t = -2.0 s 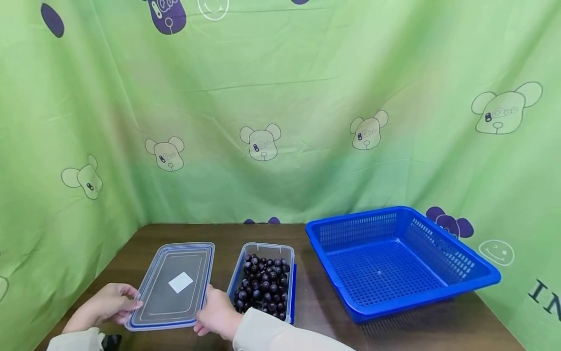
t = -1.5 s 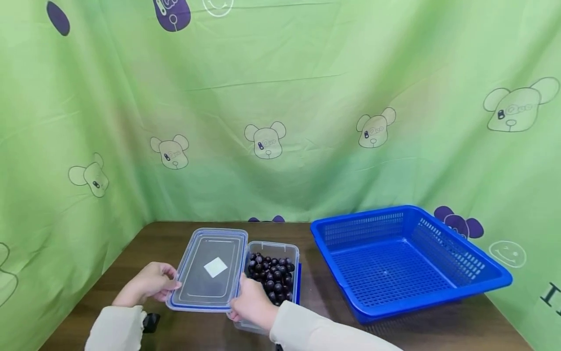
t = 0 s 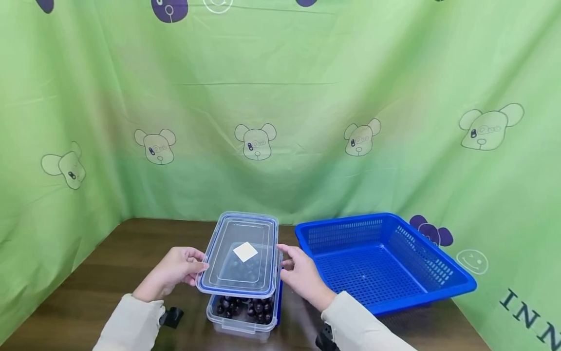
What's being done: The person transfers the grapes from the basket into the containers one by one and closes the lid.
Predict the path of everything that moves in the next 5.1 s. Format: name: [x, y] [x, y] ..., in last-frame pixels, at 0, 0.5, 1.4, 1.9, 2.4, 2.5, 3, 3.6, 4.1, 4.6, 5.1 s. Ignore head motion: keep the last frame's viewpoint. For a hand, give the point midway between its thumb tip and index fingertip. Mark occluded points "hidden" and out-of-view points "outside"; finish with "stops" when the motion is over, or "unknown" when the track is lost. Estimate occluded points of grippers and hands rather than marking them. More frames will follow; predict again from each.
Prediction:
clear plastic lid with blue seal: [241, 253] [239, 254] [255, 234] [253, 238] [250, 247] [249, 247] [248, 251] [249, 254] [248, 262] [248, 268] [247, 274]
left hand: [225, 265] [220, 262] [237, 237] [238, 232] [238, 235] [238, 235] [240, 236] [242, 241] [243, 250] [244, 256] [243, 262]
right hand: [293, 259] [290, 256] [301, 235] [300, 229] [294, 234] [293, 236] [292, 239] [292, 245] [290, 254] [289, 260] [290, 265]

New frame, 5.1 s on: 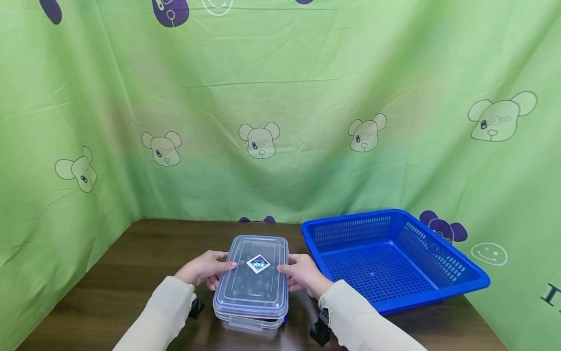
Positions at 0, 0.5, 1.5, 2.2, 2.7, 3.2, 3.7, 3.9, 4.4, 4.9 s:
left hand: [249, 261] [248, 262] [248, 263] [247, 262] [248, 263] [249, 264] [248, 266] [247, 270] stops
right hand: [297, 263] [295, 267] [295, 267] [296, 266] [296, 266] [297, 268] [299, 267] [301, 271] [302, 274] [299, 269]

